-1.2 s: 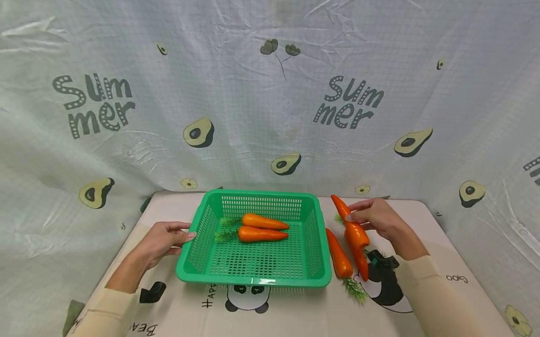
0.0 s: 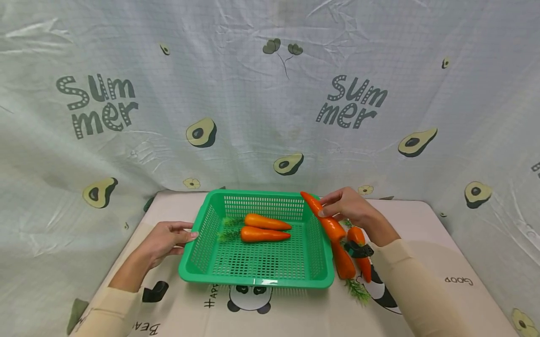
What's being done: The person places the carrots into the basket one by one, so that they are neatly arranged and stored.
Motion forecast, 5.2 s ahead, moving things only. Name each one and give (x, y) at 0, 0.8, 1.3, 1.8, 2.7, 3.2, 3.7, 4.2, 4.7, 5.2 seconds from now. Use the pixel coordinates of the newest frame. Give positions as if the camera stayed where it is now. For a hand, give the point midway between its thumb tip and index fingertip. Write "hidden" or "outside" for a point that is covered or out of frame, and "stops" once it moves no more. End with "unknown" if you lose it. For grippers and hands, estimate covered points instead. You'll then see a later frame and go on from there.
orange carrot with green leaves: (326, 219) (307, 219) (297, 219) (286, 223) (270, 235) (270, 241) (270, 246) (269, 247) (268, 248) (267, 252)
right hand: (314, 209) (295, 210) (285, 213) (274, 218) (258, 231) (259, 239) stops

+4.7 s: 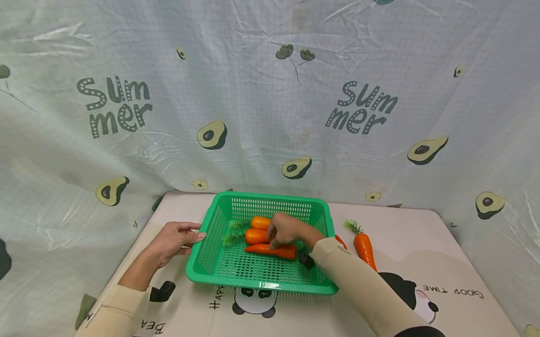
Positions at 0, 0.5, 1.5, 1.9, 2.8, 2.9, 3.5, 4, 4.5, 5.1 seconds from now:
right hand: (263, 247) (264, 246) (292, 222) (312, 218) (343, 226) (346, 228) (358, 237) (366, 244) (363, 248) (359, 243)

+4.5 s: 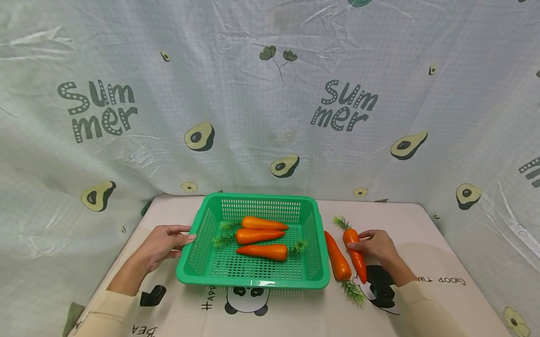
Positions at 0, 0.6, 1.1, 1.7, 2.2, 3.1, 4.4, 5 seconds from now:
orange carrot with green leaves: (355, 253) (354, 247) (352, 240) (350, 231) (342, 224) (321, 217) (285, 226) (278, 231)
right hand: (352, 242) (348, 237) (346, 229) (343, 220) (334, 213) (311, 209) (274, 221) (265, 227)

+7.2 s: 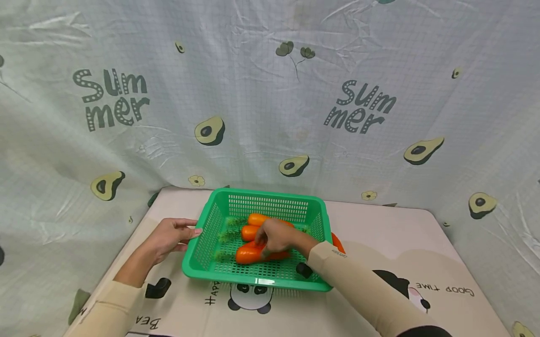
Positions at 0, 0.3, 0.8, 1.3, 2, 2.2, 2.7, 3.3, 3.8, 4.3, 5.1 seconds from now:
orange carrot with green leaves: (338, 244) (338, 244) (338, 244) (338, 244) (338, 244) (359, 260) (361, 258) (369, 253) (369, 245) (364, 234) (338, 222)
right hand: (254, 252) (255, 247) (287, 219) (327, 227) (341, 254) (338, 259) (340, 260) (345, 252) (346, 245) (342, 236) (325, 231)

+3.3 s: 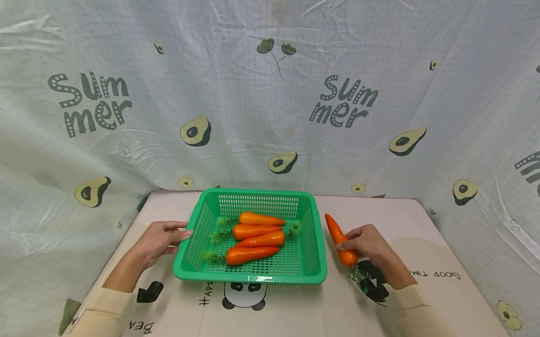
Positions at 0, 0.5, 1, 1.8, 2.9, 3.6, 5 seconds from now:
orange carrot with green leaves: (342, 242) (340, 234) (332, 224) (303, 214) (270, 224) (262, 232) (259, 251)
right hand: (336, 245) (337, 238) (332, 229) (315, 225) (282, 236) (270, 243) (263, 259)

